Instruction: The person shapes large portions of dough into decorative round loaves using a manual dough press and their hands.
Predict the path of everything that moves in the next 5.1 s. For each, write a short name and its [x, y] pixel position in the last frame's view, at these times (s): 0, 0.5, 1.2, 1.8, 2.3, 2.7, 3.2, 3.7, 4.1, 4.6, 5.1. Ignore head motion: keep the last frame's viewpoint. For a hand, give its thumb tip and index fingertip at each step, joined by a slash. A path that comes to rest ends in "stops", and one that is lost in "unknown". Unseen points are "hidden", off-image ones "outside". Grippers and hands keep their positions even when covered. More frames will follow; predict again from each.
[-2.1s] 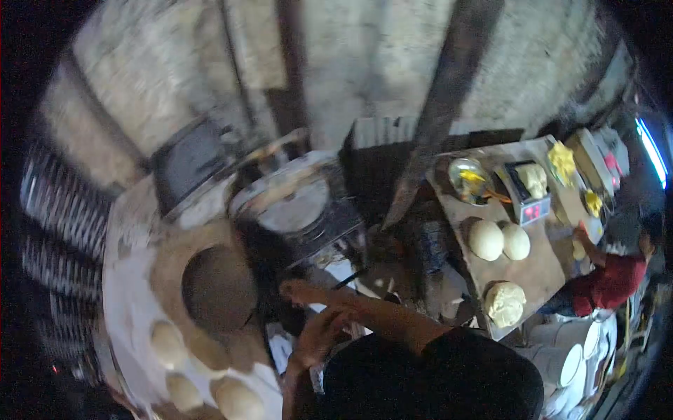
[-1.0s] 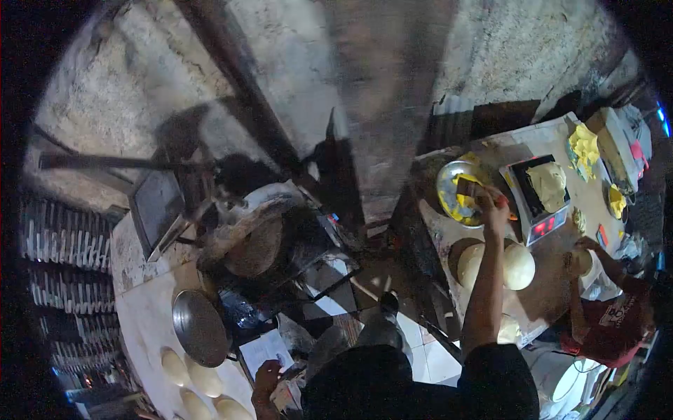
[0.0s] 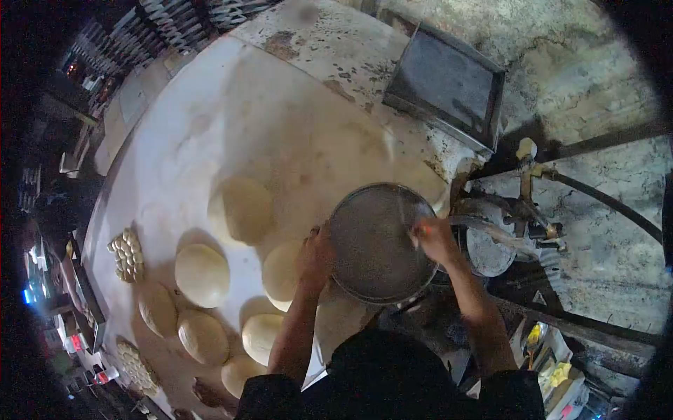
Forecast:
pastry brush with orange-tipped wooden handle: [413, 231] [559, 338] hidden hidden hidden hidden hidden hidden hidden hidden hidden
large portion of dough: [243, 376] [243, 376] [243, 376] [243, 376] [245, 370] [249, 373] [299, 401] outside [565, 394] [438, 403] outside
left hand: [330, 244]/[323, 222] [334, 232]/[323, 218] [458, 339]/[453, 332] [293, 382]/[284, 375] [218, 374]/[211, 373] [231, 384]/[226, 372] outside/[289, 413] unknown
right hand: [408, 232]/[404, 234] [463, 271]/[461, 266] [515, 342]/[511, 339] [373, 343]/[364, 343] [307, 340]/[303, 338] [280, 393]/[279, 389] [291, 388]/[280, 402] unknown

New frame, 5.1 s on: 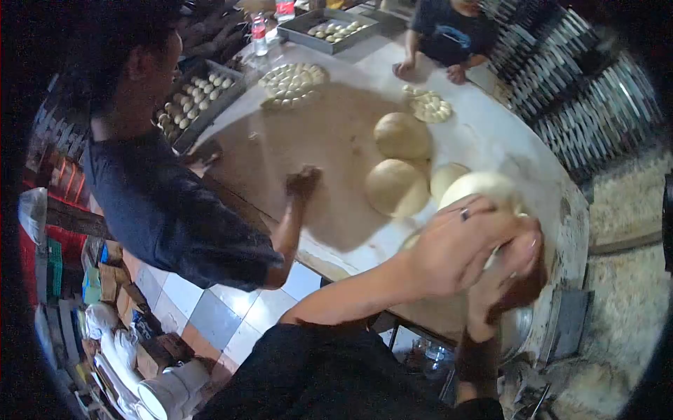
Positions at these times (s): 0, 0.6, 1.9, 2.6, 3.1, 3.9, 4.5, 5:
large portion of dough: [482, 205] [337, 186] [376, 254] [536, 348] [510, 329] [507, 328] [502, 322] [504, 323]
left hand: [496, 249]/[517, 221] [309, 174]/[312, 172] [371, 228]/[377, 235] [507, 361]/[503, 350] [517, 322]/[525, 307] [496, 334]/[514, 326] [512, 316]/[513, 314] outside
right hand: [484, 236]/[489, 233] [355, 177]/[357, 171] [406, 247]/[388, 242] [522, 360]/[542, 352] [523, 336]/[530, 334] [530, 337]/[530, 329] [510, 382]/[515, 376] outside

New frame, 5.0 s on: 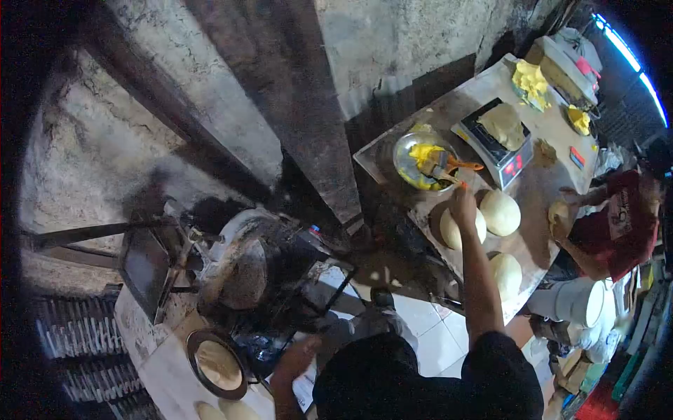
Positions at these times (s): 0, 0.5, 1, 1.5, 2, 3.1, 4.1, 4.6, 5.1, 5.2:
round metal pan: [218, 363] [218, 363] [218, 363] [216, 362] [214, 369] [217, 364] [217, 364] [217, 364] [235, 364] [254, 359]
pastry brush with orange-tipped wooden handle: [446, 176] [440, 165] [292, 281] [233, 339] [225, 368] [235, 373] [426, 172] stops
large portion of dough: [219, 364] [219, 364] [219, 364] [219, 364] [219, 364] [219, 364] [219, 364] [219, 364] [238, 364] [256, 360]
left hand: [316, 344]/[314, 339] [323, 347]/[321, 338] [232, 386]/[230, 380] [237, 388]/[226, 380] [237, 401]/[228, 393] [251, 419]/[255, 415] [309, 353]/[306, 351] [280, 418]/[284, 411] [277, 409]/[281, 401] [281, 402]/[281, 395]
right hand: [453, 197]/[457, 188] [435, 177]/[438, 166] [273, 321]/[266, 312] [222, 371]/[210, 366] [206, 394]/[194, 388] [221, 384]/[217, 379] [403, 234]/[397, 237] [256, 358]/[257, 354] [254, 357]/[260, 360] [284, 348]/[287, 351]

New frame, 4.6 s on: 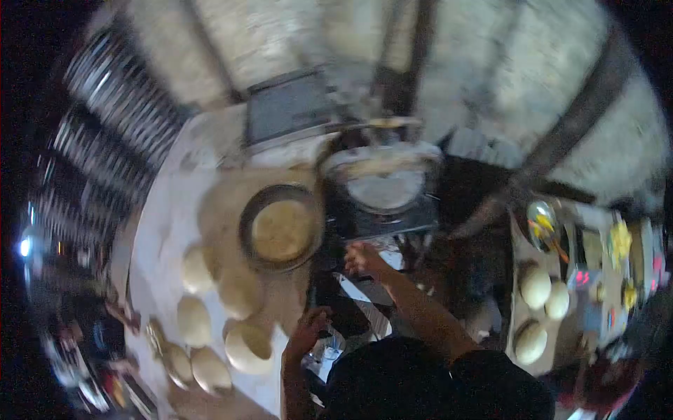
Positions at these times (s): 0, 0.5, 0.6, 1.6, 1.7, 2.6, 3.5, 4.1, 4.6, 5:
round metal pan: [282, 227] [301, 240] [319, 253] [403, 244] [395, 233] hidden hidden hidden hidden hidden
large portion of dough: [282, 230] [300, 243] [318, 255] [401, 243] [399, 233] hidden hidden hidden hidden hidden
long metal lever of the dough press: [391, 47] [391, 47] [391, 47] [391, 47] [391, 47] [391, 47] [430, 165] [405, 239] [370, 236] [378, 221]
short chrome locking handle of the dough press: [351, 127] [351, 127] [351, 127] [351, 127] [351, 127] [353, 137] [353, 138] [358, 151] [353, 141] [348, 134]
left hand: [324, 314]/[326, 312] [308, 308]/[313, 304] [316, 306]/[315, 300] [370, 240]/[364, 242] [374, 168]/[376, 168] [355, 139]/[347, 132] [352, 143]/[344, 141] [359, 152]/[343, 144] [344, 133]/[335, 132] [394, 166]/[386, 158]
right hand: [352, 245]/[346, 247] [347, 244]/[344, 252] [373, 261]/[369, 267] [429, 276]/[422, 275] [418, 259]/[411, 257] [449, 144]/[448, 143] [443, 252]/[457, 265] [424, 310]/[433, 319] [405, 306]/[410, 302] [397, 306]/[397, 300]

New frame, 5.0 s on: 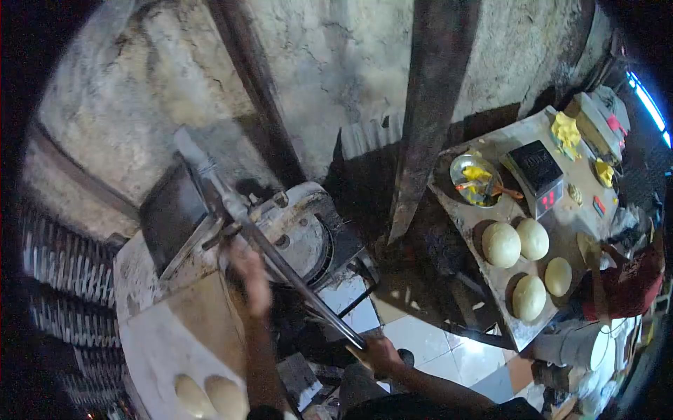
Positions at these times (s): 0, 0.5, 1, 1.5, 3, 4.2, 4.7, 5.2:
long metal lever of the dough press: [298, 286] [274, 262] [279, 250] [298, 229] [293, 251] [301, 250] [297, 261] [288, 274]
left hand: [258, 251]/[251, 242] [334, 314]/[340, 334] [343, 310]/[348, 329] [358, 298]/[378, 315] [343, 294]/[351, 308] [346, 294]/[356, 309] [349, 297]/[353, 311] [340, 300]/[348, 311]
right hand: [358, 357]/[357, 350] [353, 368]/[357, 363] [354, 363]/[366, 358] [356, 343]/[363, 329] [362, 333]/[371, 343] [361, 326]/[363, 320] [360, 343]/[374, 339] [359, 350]/[363, 345]

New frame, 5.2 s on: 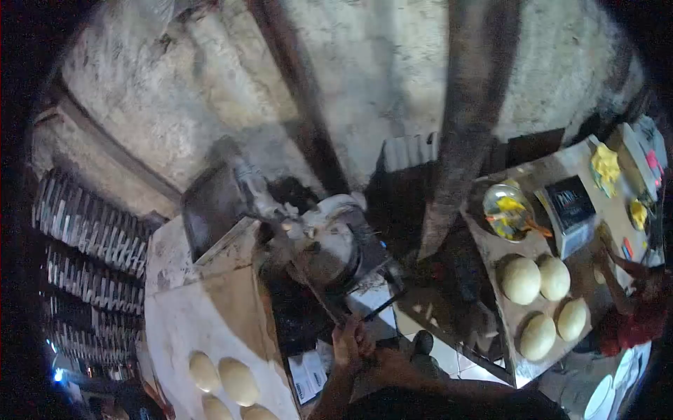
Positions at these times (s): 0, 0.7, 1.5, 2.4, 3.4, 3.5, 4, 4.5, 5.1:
round metal pan: hidden hidden hidden [380, 307] outside outside [172, 388] [204, 372] [246, 321]
large portion of dough: hidden hidden hidden [380, 312] outside outside outside stops
long metal lever of the dough press: [313, 283] [293, 252] [230, 151] stops
short chrome locking handle of the dough press: hidden [254, 208] [247, 228] stops
left hand: [354, 316]/[359, 327] [245, 200]/[246, 197] [238, 273]/[228, 261] [366, 348]/[359, 344] outside outside outside outside [253, 391]/[259, 385]
right hand: [363, 361]/[368, 357] [366, 369]/[388, 354] [347, 165]/[357, 164] [424, 270]/[417, 278] outside outside [154, 378]/[166, 381] [181, 364]/[180, 350] [273, 320]/[284, 319]

